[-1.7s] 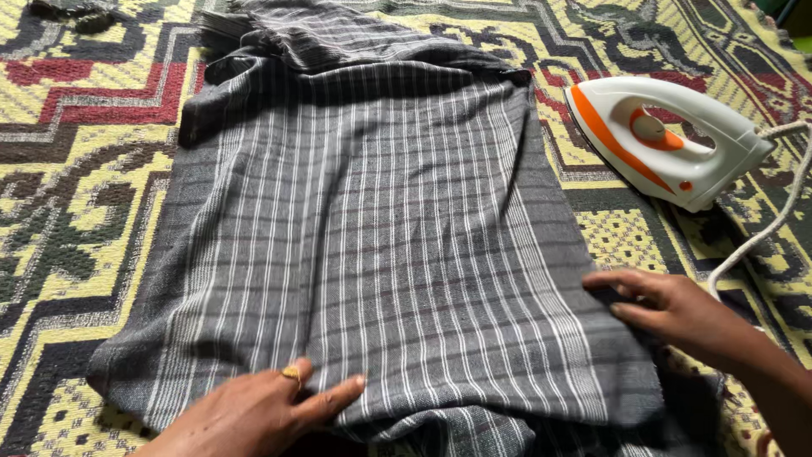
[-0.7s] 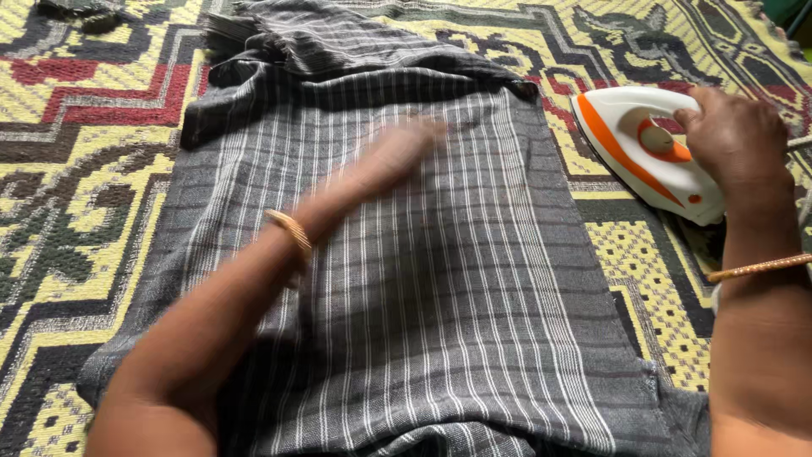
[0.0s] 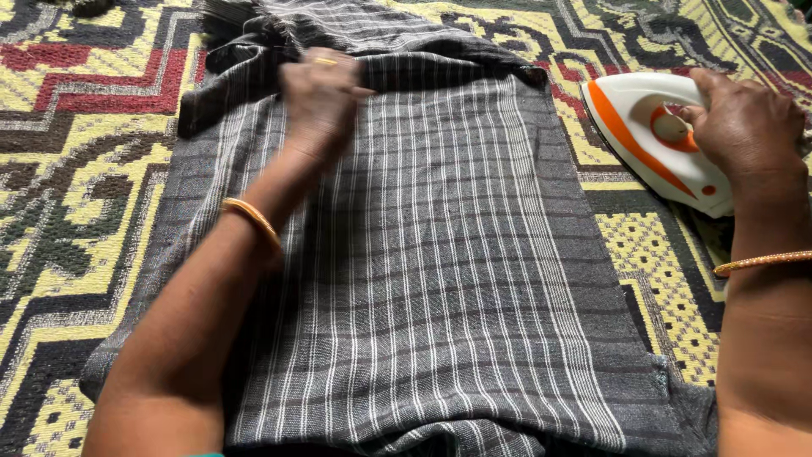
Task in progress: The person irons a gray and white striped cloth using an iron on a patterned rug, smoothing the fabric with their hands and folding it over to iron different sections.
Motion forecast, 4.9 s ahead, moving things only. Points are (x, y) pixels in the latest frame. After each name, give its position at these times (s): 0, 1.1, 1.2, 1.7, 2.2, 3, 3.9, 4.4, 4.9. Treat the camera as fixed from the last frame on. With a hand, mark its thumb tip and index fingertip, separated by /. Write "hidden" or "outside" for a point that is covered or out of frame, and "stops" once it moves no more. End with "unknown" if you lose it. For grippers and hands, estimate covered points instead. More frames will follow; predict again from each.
white and orange iron: (676, 142) (558, 181) (555, 178) (568, 212) (600, 260) (613, 289) (586, 294) (575, 296) (511, 291)
left hand: (352, 90)/(340, 73) (387, 179)/(361, 140) (387, 179)/(361, 139) (387, 177)/(360, 138) (386, 177)/(361, 138) (385, 176)/(362, 137) (379, 177)/(355, 136) (371, 174)/(355, 138) (370, 173)/(354, 135)
right hand: (683, 115)/(702, 80) (565, 148)/(559, 105) (561, 148)/(552, 101) (576, 193)/(558, 149) (627, 245)/(580, 212) (641, 281)/(599, 252) (620, 291)/(561, 258) (605, 292)/(554, 250) (527, 305)/(481, 259)

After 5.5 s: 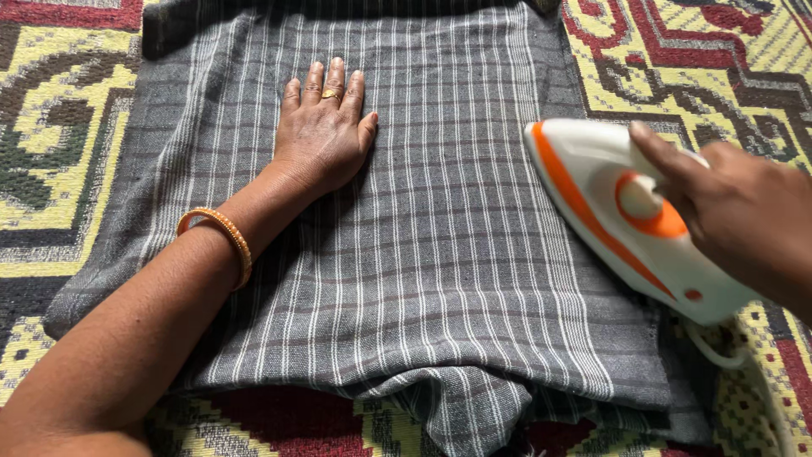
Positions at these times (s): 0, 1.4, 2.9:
white and orange iron: (641, 216) (617, 102) (558, 62)
right hand: (660, 196)/(642, 146) (621, 68)/(631, 8) (554, 32)/outside

